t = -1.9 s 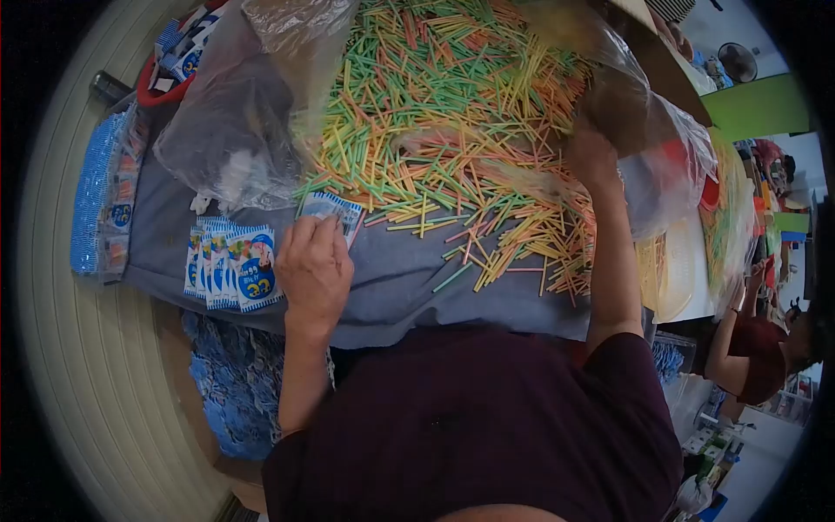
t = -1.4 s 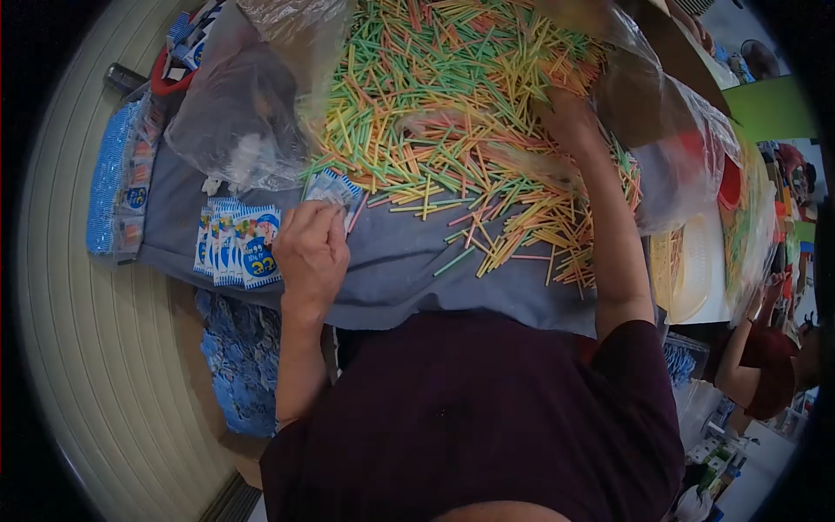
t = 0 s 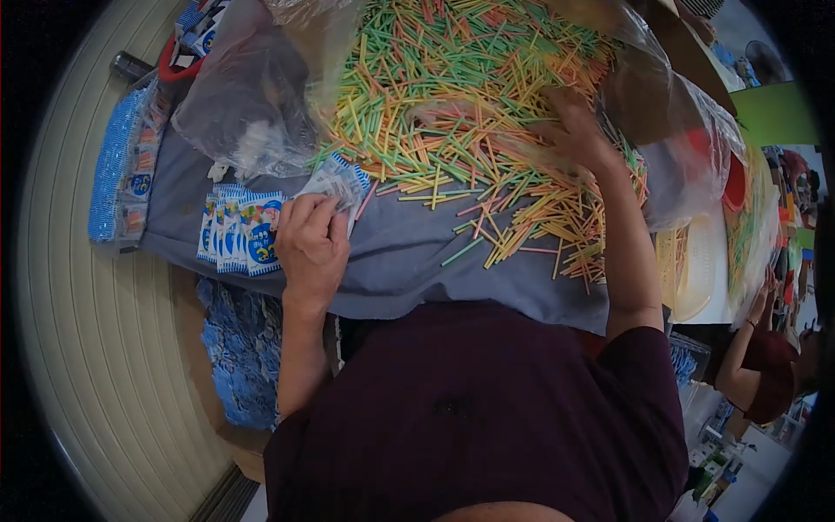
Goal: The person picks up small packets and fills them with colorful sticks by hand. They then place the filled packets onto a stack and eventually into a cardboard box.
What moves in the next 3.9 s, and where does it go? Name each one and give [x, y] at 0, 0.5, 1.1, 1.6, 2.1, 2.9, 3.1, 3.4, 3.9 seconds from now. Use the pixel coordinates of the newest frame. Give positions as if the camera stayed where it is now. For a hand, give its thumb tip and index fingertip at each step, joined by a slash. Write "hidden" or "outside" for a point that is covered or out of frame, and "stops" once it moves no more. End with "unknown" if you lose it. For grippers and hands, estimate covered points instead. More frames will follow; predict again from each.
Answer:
bunch of orange and yellow sticks: hidden hidden hidden hidden [617, 104] [623, 97] [627, 92] [584, 88] [584, 99]
left hand: [337, 213]/[336, 201] [334, 216]/[332, 203] [332, 209]/[330, 206] [331, 209]/[328, 208] [333, 211]/[328, 209] [333, 210]/[330, 200] [331, 211]/[330, 202] [325, 214]/[326, 205] [321, 216]/[318, 206]
right hand: [537, 122]/[543, 90] [575, 118]/[569, 93] [594, 130]/[577, 92] [588, 146]/[582, 120] [606, 96]/[595, 89] [614, 77]/[604, 66] [612, 74]/[610, 77] [568, 70]/[564, 77] [556, 87]/[550, 103]

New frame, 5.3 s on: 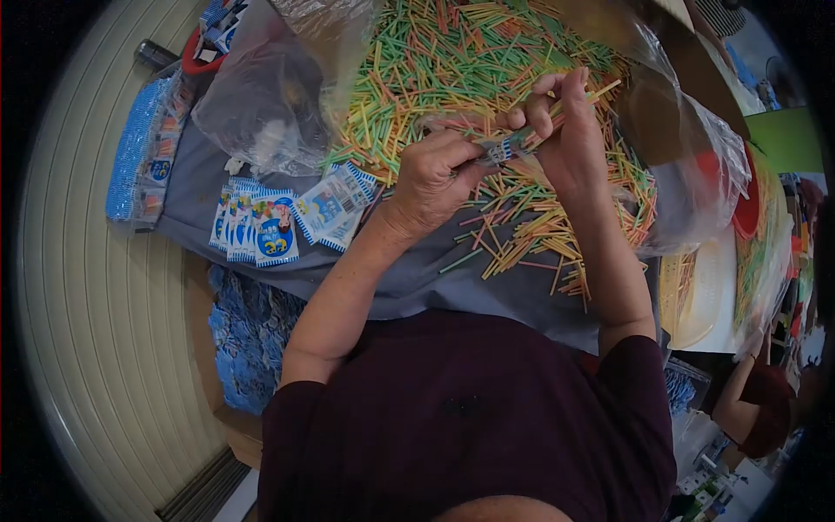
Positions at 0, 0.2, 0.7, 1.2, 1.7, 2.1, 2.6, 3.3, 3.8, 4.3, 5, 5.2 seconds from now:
blue and white candy packet: [488, 151] [479, 151] [506, 121] [467, 132] [373, 220] [266, 222] [262, 231] stops
blue and white candy packet: [329, 205] [329, 205] [329, 205] [329, 205] [329, 205] [329, 205] [337, 192] [339, 187] [319, 193] [348, 179] [439, 163] [442, 159]
bunch of orange and yellow sticks: [558, 114] [544, 119] [516, 106] hidden hidden hidden hidden hidden hidden hidden hidden hidden
bunch of yellow sticks: hidden hidden hidden hidden hidden hidden hidden [585, 80] [614, 104] [607, 108] [502, 125] [497, 110]
left hand: [490, 168]/[483, 156] [480, 170]/[476, 158] [506, 136]/[509, 119] [457, 144]/[463, 133] [355, 226]/[352, 212] [263, 224]/[252, 220] [345, 220]/[329, 192] [346, 208]/[344, 201] [330, 216]/[332, 201] [352, 202]/[350, 192] [448, 176]/[446, 162] [451, 173]/[448, 161]
right hand: [592, 77]/[535, 87] [567, 80]/[509, 98] [554, 53]/[506, 26] [483, 130]/[499, 57] [387, 228]/[370, 205] [447, 207]/[438, 198] [568, 110]/[527, 88] [575, 93]/[576, 83] [595, 86]/[582, 94] [620, 82]/[586, 85] [484, 105]/[437, 131] [490, 72]/[432, 108]

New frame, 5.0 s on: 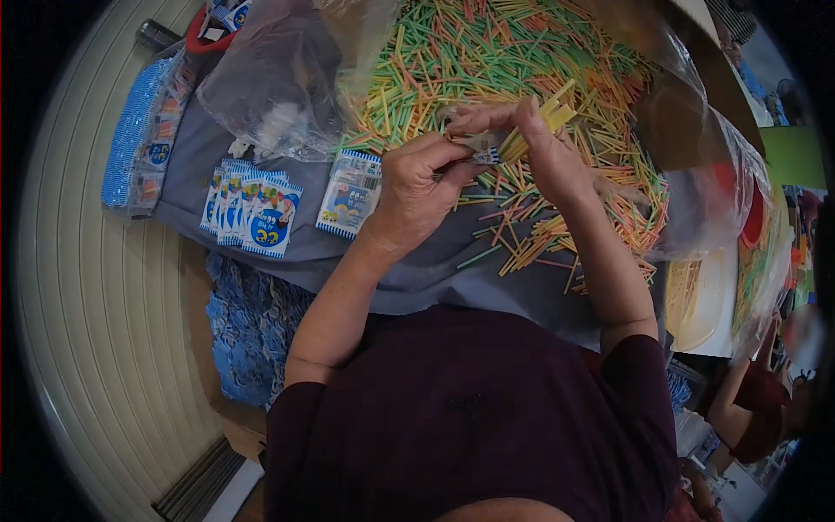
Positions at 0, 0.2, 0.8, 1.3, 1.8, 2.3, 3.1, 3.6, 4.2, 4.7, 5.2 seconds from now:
blue and white candy packet: [478, 158] [483, 153] [471, 145] [472, 142] [479, 136] [448, 150] [291, 182] [283, 203] stops
blue and white candy packet: [350, 193] [350, 193] [350, 193] [350, 193] [350, 193] [350, 193] [350, 193] [358, 182] [360, 180] [359, 181] [347, 179]
bunch of yellow sticks: [539, 123] [534, 106] [520, 114] [543, 122] [512, 108] hidden hidden hidden hidden hidden hidden
left hand: [475, 169]/[474, 155] [478, 167]/[476, 154] [469, 157]/[475, 140] [464, 159]/[472, 141] [482, 146]/[490, 125] [442, 156]/[454, 144] [328, 197]/[315, 169] [369, 201]/[369, 195] [357, 201]/[363, 189] [350, 204]/[353, 191] [344, 199]/[348, 185]
right hand: [525, 100]/[467, 122] [531, 68]/[463, 98] [499, 93]/[445, 115] [576, 101]/[472, 101] [484, 116]/[449, 80] [470, 158]/[459, 113] [613, 140]/[617, 107] [609, 129]/[612, 121] [611, 127]/[614, 116] [615, 128]/[612, 119] [654, 101]/[648, 108]

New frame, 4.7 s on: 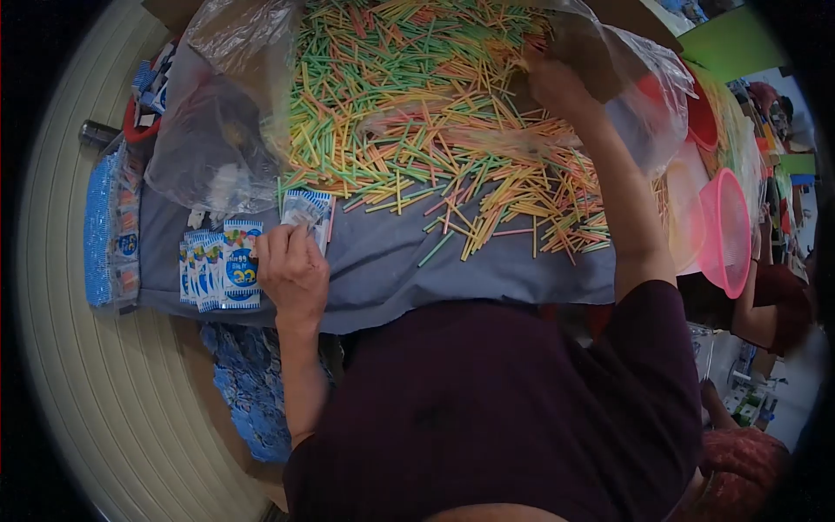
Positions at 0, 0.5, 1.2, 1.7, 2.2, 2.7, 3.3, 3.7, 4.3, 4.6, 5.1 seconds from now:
blue and white candy packet: [305, 215] [293, 217] [289, 220] [433, 149] [437, 150] [434, 112] [410, 151] [243, 272] stops
blue and white candy packet: hidden [307, 230] [307, 230] [307, 230] [307, 230] [307, 230] [307, 230] [307, 230] [304, 216] [295, 211] [289, 207]
bunch of orange and yellow sticks: hidden [582, 56] [557, 67] [510, 85] [487, 113] [462, 85] hidden hidden hidden hidden hidden
left hand: [302, 238]/[301, 225] [295, 235]/[294, 220] [291, 237]/[288, 228] [435, 164]/[430, 162] [444, 158]/[436, 148] [431, 109]/[432, 95] [415, 171]/[406, 146] [251, 277]/[232, 266] [324, 234]/[313, 227] [307, 231]/[304, 230] [294, 219]/[293, 223]
right hand: [534, 86]/[529, 80] [556, 44]/[553, 54] [549, 40]/[534, 54] [486, 55]/[442, 78] [464, 97]/[420, 124] [441, 53]/[404, 45] [425, 157]/[420, 143] [448, 108]/[443, 87] [516, 114]/[512, 101] [471, 72]/[459, 54] [411, 7]/outside

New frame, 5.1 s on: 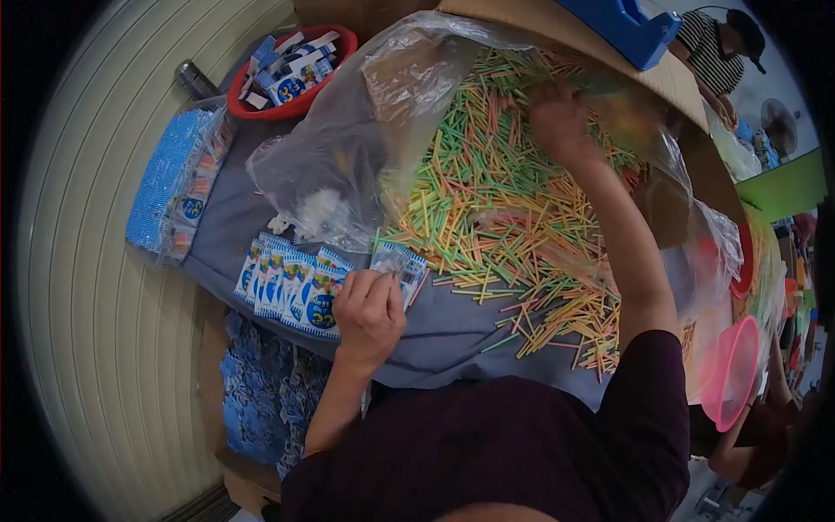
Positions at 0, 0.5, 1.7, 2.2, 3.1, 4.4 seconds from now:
blue and white candy packet: [391, 265] [395, 271] [398, 271] [391, 276] [444, 266] [477, 228]
bunch of green sticks: hidden [509, 116] [541, 122] [534, 127] [521, 136] [545, 198]
left hand: [395, 279]/[392, 282] [398, 289]/[399, 286] [388, 289]/[386, 283] [387, 298]/[387, 291] [424, 282]/[424, 275] [472, 245]/[462, 239]
right hand: [545, 115]/[541, 94] [507, 128]/[513, 115] [524, 127]/[517, 129] [486, 176]/[494, 163] [508, 140]/[509, 125] [570, 166]/[500, 170]

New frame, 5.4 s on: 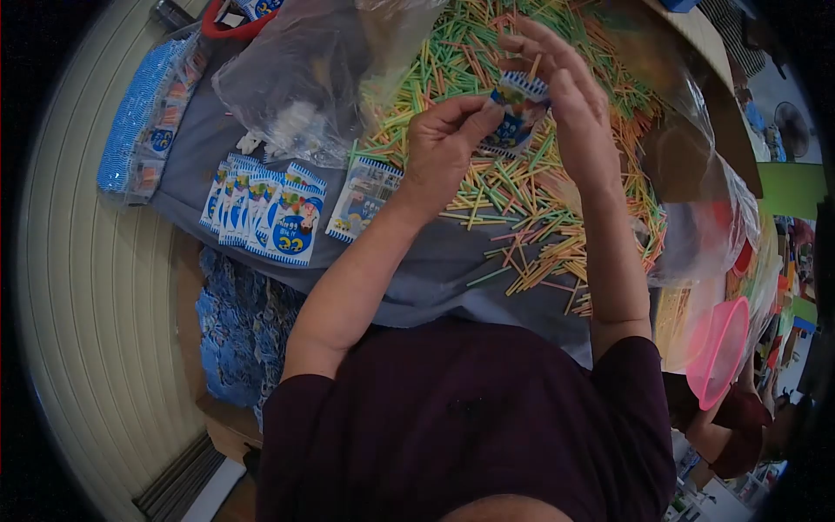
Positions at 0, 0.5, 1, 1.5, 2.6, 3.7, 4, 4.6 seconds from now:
blue and white candy packet: [513, 115] [463, 170] [462, 202] [482, 201] [358, 257] [293, 222] stops
blue and white candy packet: [363, 200] [363, 200] [363, 200] [363, 200] [363, 200] [373, 188] stops
single green stick: hidden hidden [577, 165] [546, 188] hidden hidden hidden hidden
left hand: [495, 114]/[499, 104] [470, 195]/[466, 175] [445, 211]/[460, 192] [479, 212]/[477, 195] [358, 267]/[349, 254] [382, 221]/[380, 212] [378, 212]/[376, 207] [377, 222]/[379, 213]
right hand: [555, 75]/[515, 29] [525, 145]/[516, 134] [556, 178]/[562, 145] [569, 187]/[582, 166] [409, 286]/[390, 245] [472, 70]/[508, 71] [477, 66]/[496, 61] [530, 64]/[542, 51]

